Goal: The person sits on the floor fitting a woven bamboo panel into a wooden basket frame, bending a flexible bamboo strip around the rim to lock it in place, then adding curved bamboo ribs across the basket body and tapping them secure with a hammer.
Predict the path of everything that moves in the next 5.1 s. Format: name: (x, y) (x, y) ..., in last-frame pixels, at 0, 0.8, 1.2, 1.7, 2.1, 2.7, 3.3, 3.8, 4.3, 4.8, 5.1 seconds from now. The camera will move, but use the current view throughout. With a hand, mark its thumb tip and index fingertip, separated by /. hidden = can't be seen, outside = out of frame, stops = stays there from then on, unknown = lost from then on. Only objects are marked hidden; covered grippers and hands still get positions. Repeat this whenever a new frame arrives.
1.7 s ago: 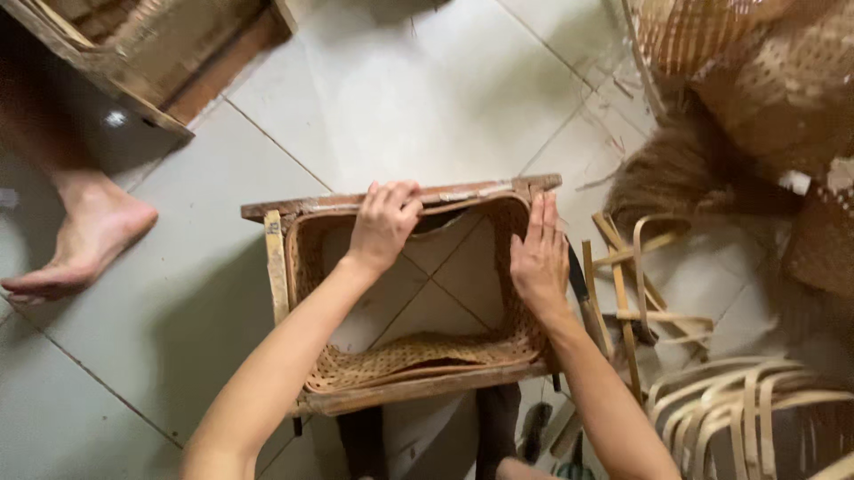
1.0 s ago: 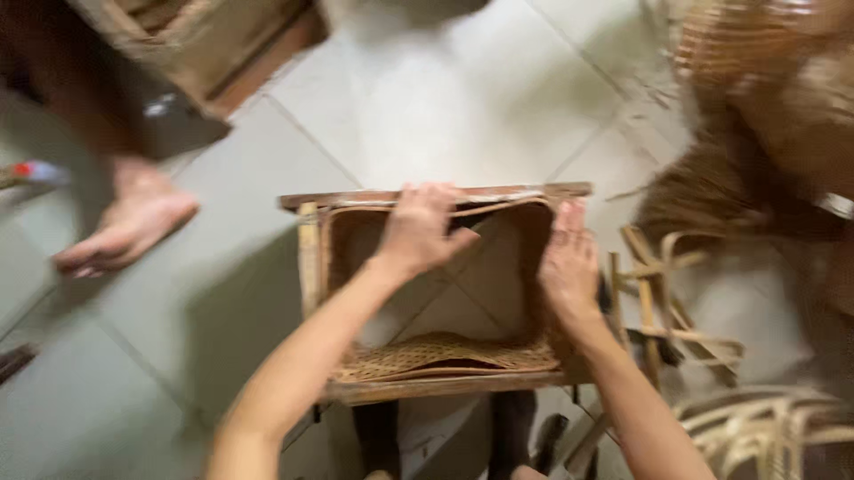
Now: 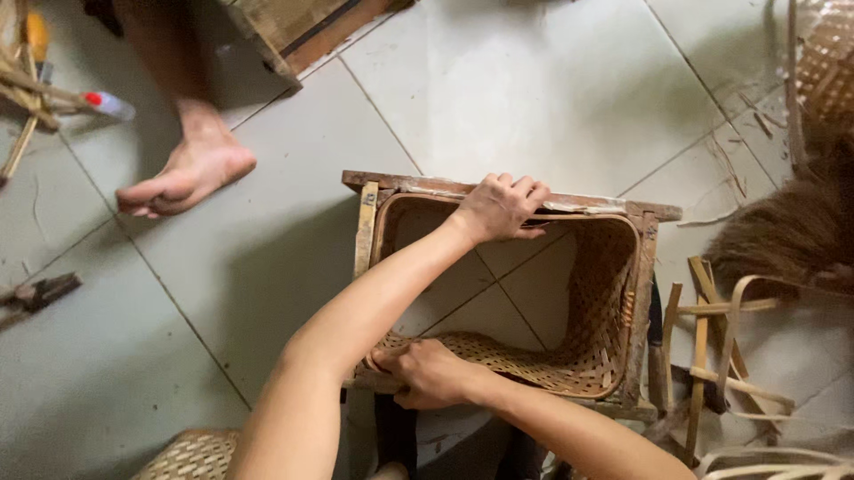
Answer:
rectangular wooden basket frame: (547, 203) (544, 209) (559, 216) (524, 205) stops
woven bamboo panel: (500, 357) (502, 369) (587, 412) (584, 451) (584, 451) (584, 451) (584, 451) (584, 451) (584, 451) (531, 422) (526, 407)
bent bamboo strip hoop: (731, 320) (731, 320) (748, 372) outside (699, 273) (570, 290) (506, 295) (500, 291) (507, 280) (491, 278) (488, 279)
left hand: (540, 236)/(533, 188) (524, 237)/(524, 199) (540, 268)/(542, 197) (552, 290)/(569, 249) (556, 351)/(581, 330) (510, 358)/(518, 348) (487, 357)/(502, 353) (468, 348)/(476, 341) (464, 302)/(475, 293) (461, 238)/(460, 245) (463, 236)/(465, 246)
right hand: (402, 399)/(379, 363) (475, 251)/(465, 235) (746, 288)/(748, 280) outside outside (793, 294)/(806, 267) (558, 238)/(557, 234) (616, 230)/(621, 229) (629, 264)/(616, 240) (601, 300)/(609, 281) (578, 309)/(581, 287)

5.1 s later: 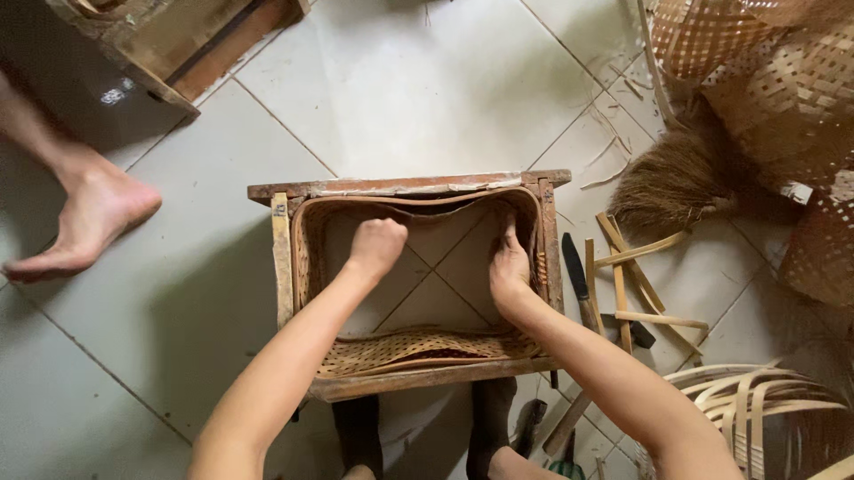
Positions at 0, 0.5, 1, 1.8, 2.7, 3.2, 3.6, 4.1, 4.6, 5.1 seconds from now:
rectangular wooden basket frame: (411, 184) (411, 184) (411, 184) (411, 184) (441, 186) (439, 187) (441, 189) (430, 192) (410, 196) (410, 196)
woven bamboo panel: (420, 347) (410, 340) (407, 341) (415, 326) (433, 287) (422, 289) (429, 300) (467, 305) (472, 317) (445, 335)
left hand: (391, 230)/(395, 240) (388, 234)/(386, 243) (347, 340)/(349, 329) (423, 239)/(420, 195) (411, 194)/(417, 183) (413, 189)/(418, 183) (414, 188)/(417, 181) (407, 231)/(409, 189) (401, 258)/(394, 244) (390, 245)/(389, 251)
right hand: (507, 277)/(507, 257) (447, 323)/(448, 328) (415, 316)/(406, 311) (420, 300)/(416, 291) (393, 206)/(393, 198) (437, 241)/(431, 232) (398, 245)/(388, 234) (448, 212)/(452, 204) (488, 249)/(491, 226) (482, 250)/(488, 233)

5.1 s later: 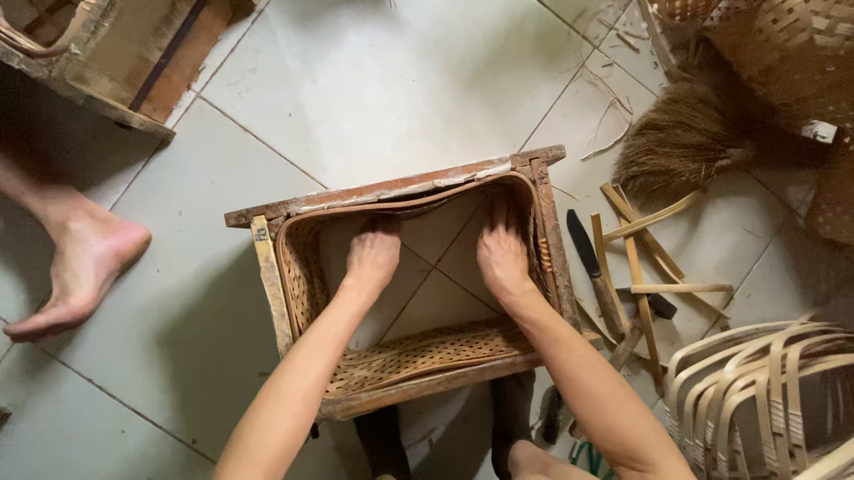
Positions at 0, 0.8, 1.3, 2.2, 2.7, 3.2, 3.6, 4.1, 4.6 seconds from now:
rectangular wooden basket frame: (398, 185) (431, 179) (421, 176) (394, 182) (409, 173) (419, 171) (417, 172) (413, 170) (377, 187)
woven bamboo panel: (427, 353) (429, 354) (433, 350) (433, 342) (430, 332) (441, 341) (436, 343) (435, 341) (419, 200)
left hand: (386, 240)/(386, 247) (422, 207)/(415, 164) (424, 231)/(413, 189) (429, 381)/(425, 362) (426, 375)/(424, 354) (400, 187)/(406, 183) (398, 184)/(401, 188) (391, 211)/(396, 180) (407, 354)/(410, 348)
right hand: (481, 233)/(486, 215) (400, 207)/(401, 198) (409, 286)/(405, 285) (452, 382)/(439, 360) (464, 362)/(443, 344) (431, 189)/(427, 176) (425, 195)/(428, 185) (443, 207)/(426, 183) (435, 371)/(433, 357)

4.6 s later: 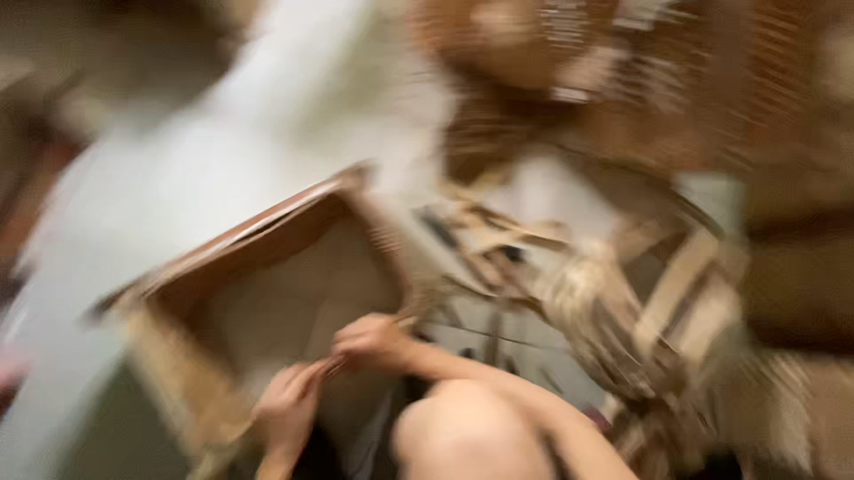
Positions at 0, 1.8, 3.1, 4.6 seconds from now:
rectangular wooden basket frame: (240, 240) (248, 224) (248, 224) (253, 217)
woven bamboo panel: (287, 240) hidden (98, 338) (98, 338)
bent bamboo strip hoop: hidden (332, 338) (299, 266) (307, 274)
left hand: (318, 369)/(318, 362) (196, 305)/(210, 279) (291, 401)/(254, 383) (285, 411)/(265, 399)
right hand: (342, 368)/(335, 356) (352, 355)/(333, 311) (332, 342)/(316, 344) (393, 208)/(400, 197)

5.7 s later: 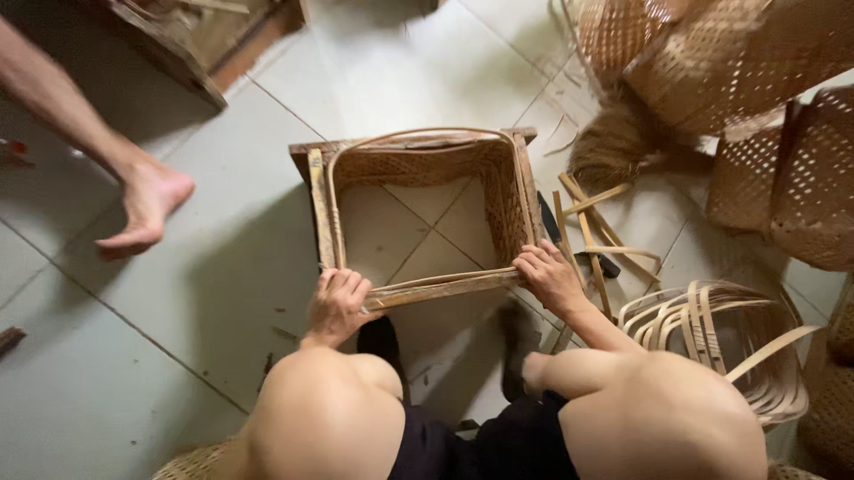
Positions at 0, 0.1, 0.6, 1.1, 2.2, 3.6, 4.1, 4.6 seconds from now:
rectangular wooden basket frame: (414, 141) (417, 138) (406, 149) (405, 154) (413, 161) (411, 163) (407, 164) (404, 166)
bent bamboo strip hoop: (427, 211) (428, 208) (417, 217) (421, 223) (428, 233) (429, 230) (426, 235) (423, 238)
left hand: (384, 310)/(366, 285) (387, 310)/(368, 281) (390, 321)/(367, 302) (389, 333)/(366, 313) (325, 216)/(302, 220) (433, 179)/(439, 170) (431, 173)/(436, 166) (439, 186)/(435, 188)
right hand: (524, 276)/(516, 262) (523, 267)/(519, 257) (496, 295)/(509, 275) (563, 245)/(520, 208) (432, 197)/(430, 191) (523, 212)/(534, 194) (531, 217)/(536, 201) (518, 217)/(529, 198)

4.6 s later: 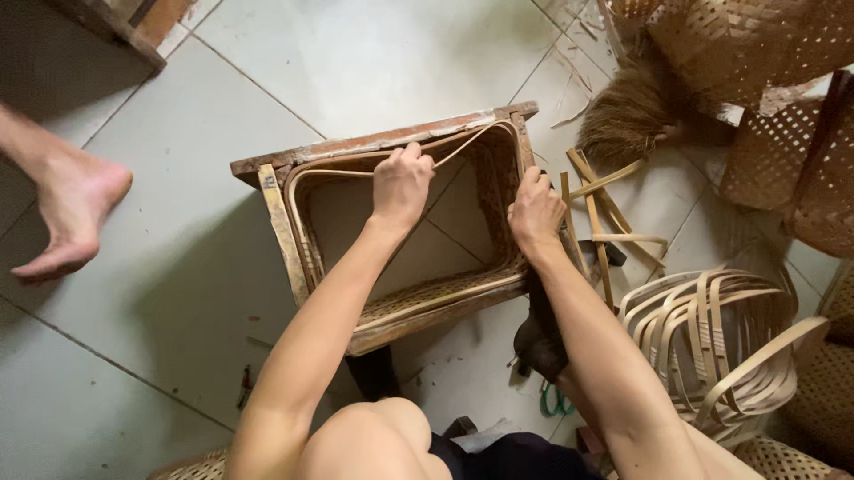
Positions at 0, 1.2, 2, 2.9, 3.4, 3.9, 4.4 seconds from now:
rectangular wooden basket frame: (387, 137) (382, 137) (388, 135) (424, 126) (419, 142) (422, 152) (426, 152)
bent bamboo strip hoop: (411, 223) (405, 227) (411, 224) (419, 222) (418, 236) (422, 244) (419, 248)
left hand: (428, 164)/(424, 166) (416, 176)/(418, 183) (425, 168)/(426, 178) (429, 172)/(418, 123) (436, 180)/(400, 127) (436, 190)/(402, 144) (437, 190)/(405, 152)
right hand: (517, 197)/(532, 176) (519, 185)/(530, 173) (517, 152)/(516, 111) (539, 279)/(523, 256) (412, 329)/(420, 316) (406, 335)/(417, 321) (401, 331)/(413, 314)

